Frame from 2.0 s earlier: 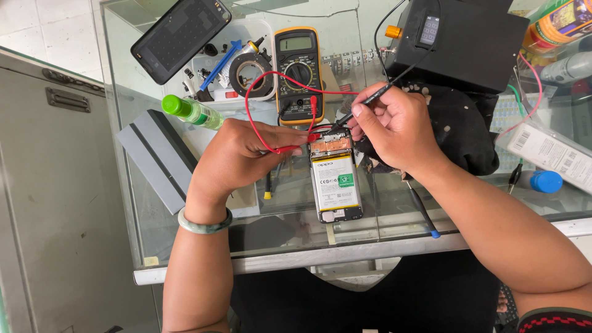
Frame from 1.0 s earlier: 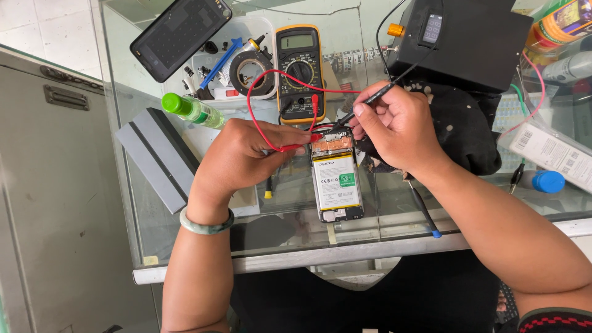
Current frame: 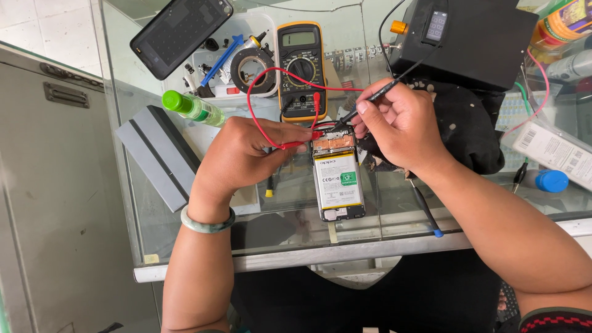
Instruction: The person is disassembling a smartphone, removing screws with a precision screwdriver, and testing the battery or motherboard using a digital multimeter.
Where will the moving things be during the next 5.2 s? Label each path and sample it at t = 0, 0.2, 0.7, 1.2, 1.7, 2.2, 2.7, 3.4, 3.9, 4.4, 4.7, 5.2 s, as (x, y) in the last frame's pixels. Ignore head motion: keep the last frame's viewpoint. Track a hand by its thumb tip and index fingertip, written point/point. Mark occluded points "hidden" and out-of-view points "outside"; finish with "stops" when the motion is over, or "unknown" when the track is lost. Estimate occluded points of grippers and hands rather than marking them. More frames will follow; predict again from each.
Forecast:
red multimeter probe: (301, 142) (300, 142) (301, 142) (288, 148) (289, 149) (290, 149) (289, 150) (286, 144) (288, 145) (300, 141) stops
black multimeter probe: (369, 101) (368, 101) (368, 101) (380, 104) (379, 105) (378, 104) (378, 105) (364, 118) (364, 109) stops
left hand: (301, 145)/(309, 139) (302, 146)/(310, 140) (300, 145)/(309, 141) (291, 153)/(297, 148) (292, 156)/(299, 147) (294, 157)/(299, 147) (291, 154)/(301, 149) (290, 148)/(293, 140) (292, 150)/(295, 144) (304, 146)/(309, 138) stops
right hand: (363, 102)/(360, 104) (363, 103)/(360, 105) (362, 103)/(360, 105) (375, 103)/(373, 109) (370, 104)/(369, 110) (370, 104)/(369, 109) (368, 104)/(370, 112) (353, 121)/(348, 118) (359, 109)/(357, 108) stops

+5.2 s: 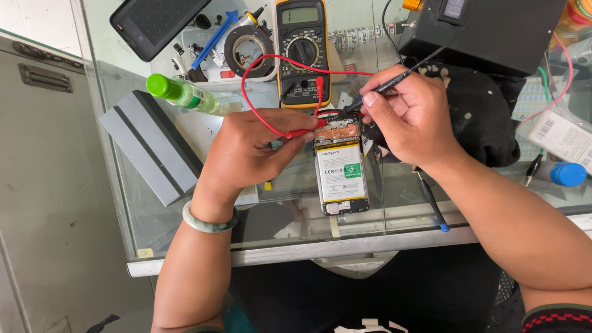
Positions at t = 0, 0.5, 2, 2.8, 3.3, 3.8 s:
red multimeter probe: (305, 130) (307, 130) (313, 133) (331, 134) stops
black multimeter probe: (376, 92) (377, 92) (398, 93) (395, 85) stops
left hand: (311, 136)/(314, 126) (310, 136)/(315, 125) (313, 137)/(321, 127) (333, 137)/(341, 128) stops
right hand: (366, 94)/(365, 95) (367, 93)/(364, 94) (395, 84)/(389, 92) (391, 80)/(388, 88) stops

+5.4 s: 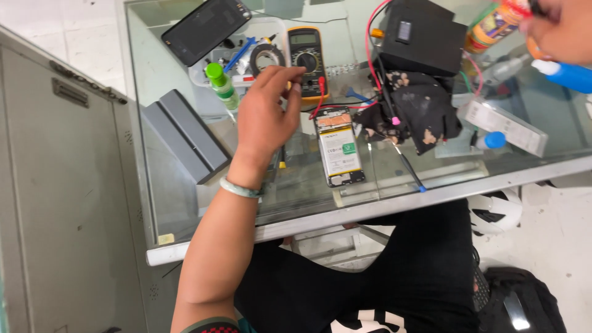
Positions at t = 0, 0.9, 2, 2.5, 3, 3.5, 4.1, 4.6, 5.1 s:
opened OPPO smartphone with exposed battery: (339, 147) (339, 147) (339, 147) (339, 147) (339, 147) (339, 147) (339, 147) (335, 130) (327, 123)
yellow and black digital multimeter: (307, 63) (301, 63) (527, 89) (529, 82) (522, 85) stops
black precision screwdriver with yellow cap: (282, 154) (282, 154) (282, 154) (282, 154) (282, 154) (312, 127) (357, 114) (383, 63) (401, 59)
left hand: (295, 86)/(304, 73) (264, 83)/(289, 66) (312, 135)/(332, 119) (312, 241)/(283, 221) (313, 239)/(300, 212) (306, 150)/(298, 128) (366, 145)/(352, 128) (365, 151)/(318, 116) (344, 149)/(303, 101)
right hand: (537, 40)/(549, 37) (280, 102)/(319, 51) (515, 98)/(563, 86) (531, 89)/(590, 76) (405, 174)/(418, 154) (414, 175)/(427, 156) (356, 112)/(338, 104) (371, 74)/(362, 63) (381, 75)/(371, 50)

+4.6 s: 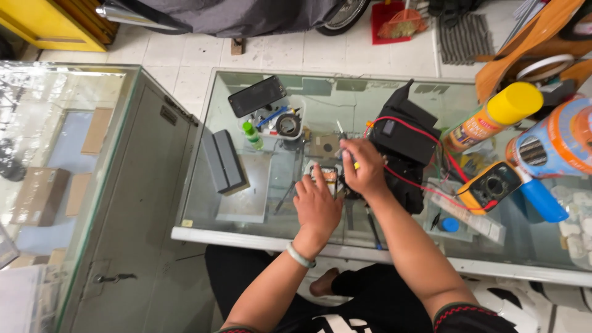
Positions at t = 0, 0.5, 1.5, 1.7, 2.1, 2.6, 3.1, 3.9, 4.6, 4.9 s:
opened OPPO smartphone with exposed battery: (327, 181) (323, 175) (320, 147) (320, 146) (325, 158) (325, 159) (328, 153) (331, 155) stops
black precision screwdriver with yellow cap: (346, 145) (354, 148) (373, 136) (362, 131) (347, 159) (344, 166) (343, 166) (349, 176) stops
left hand: (344, 202)/(314, 168) (329, 197)/(308, 156) (290, 118)/(334, 122) (298, 121)/(338, 127) (304, 128)/(347, 138) (311, 134)/(349, 137) (319, 139)/(349, 135) (324, 144)/(347, 144) (327, 147)/(348, 146) (328, 146)/(350, 149)
right hand: (344, 150)/(339, 142) (348, 152)/(344, 135) (369, 134)/(369, 129) (356, 133)/(355, 127) (342, 156)/(344, 151) (337, 161)/(340, 156) (342, 163)/(341, 158) (347, 170)/(348, 164) (349, 176)/(352, 172) (348, 172)/(351, 169)

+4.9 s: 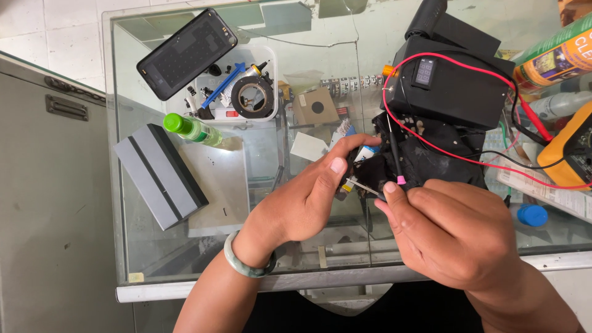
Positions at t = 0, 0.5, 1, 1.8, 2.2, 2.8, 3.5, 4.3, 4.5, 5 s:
opened OPPO smartphone with exposed battery: (350, 165) (350, 167) (350, 170) (334, 191) (354, 235) (354, 238) stops
black precision screwdriver with yellow cap: (379, 195) (379, 195) (380, 196) (435, 191) (423, 182) (419, 189) (416, 188) stops
left hand: (339, 157)/(375, 141) (341, 158)/(375, 145) (341, 157)/(377, 151) (303, 154)/(388, 139) (339, 183)/(405, 199) (356, 209)/(388, 213) (357, 224)/(385, 213) (355, 222)/(384, 216) stops
right hand: (385, 198)/(390, 190) (394, 189)/(411, 223) (390, 194)/(407, 220) (446, 172)/(428, 172) (411, 203)/(406, 174) (406, 201)/(398, 188) (403, 200)/(394, 187) (403, 203)/(393, 191) stops

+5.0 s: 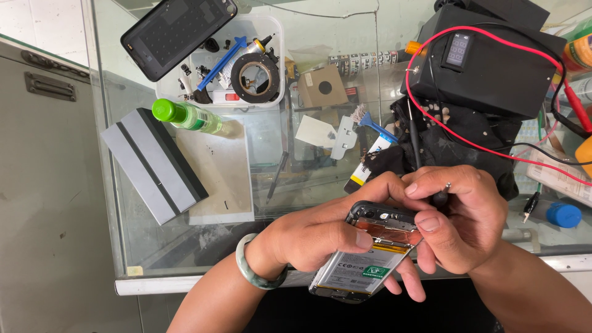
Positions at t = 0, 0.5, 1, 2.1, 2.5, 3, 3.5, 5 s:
opened OPPO smartphone with exposed battery: (366, 253) (352, 234) (337, 214) (348, 181) (354, 180) (351, 179) (356, 183) (310, 176)
black precision screwdriver with yellow cap: (440, 197) (437, 172) (405, 207) (403, 192) (405, 189) (397, 190) (401, 187) (325, 238)
left hand: (375, 238)/(401, 226) (340, 220)/(391, 189) (324, 215)/(378, 166) (342, 210)/(373, 152) (356, 197)/(382, 145) (358, 191)/(379, 143) (361, 196)/(380, 137) (302, 154)/(344, 104)
right hand: (425, 210)/(416, 196) (439, 186)/(450, 142) (413, 213)/(420, 202) (414, 197)/(415, 190) (413, 192)/(415, 192) (403, 198)/(408, 190) (410, 193)/(407, 204) (396, 146)/(424, 154)

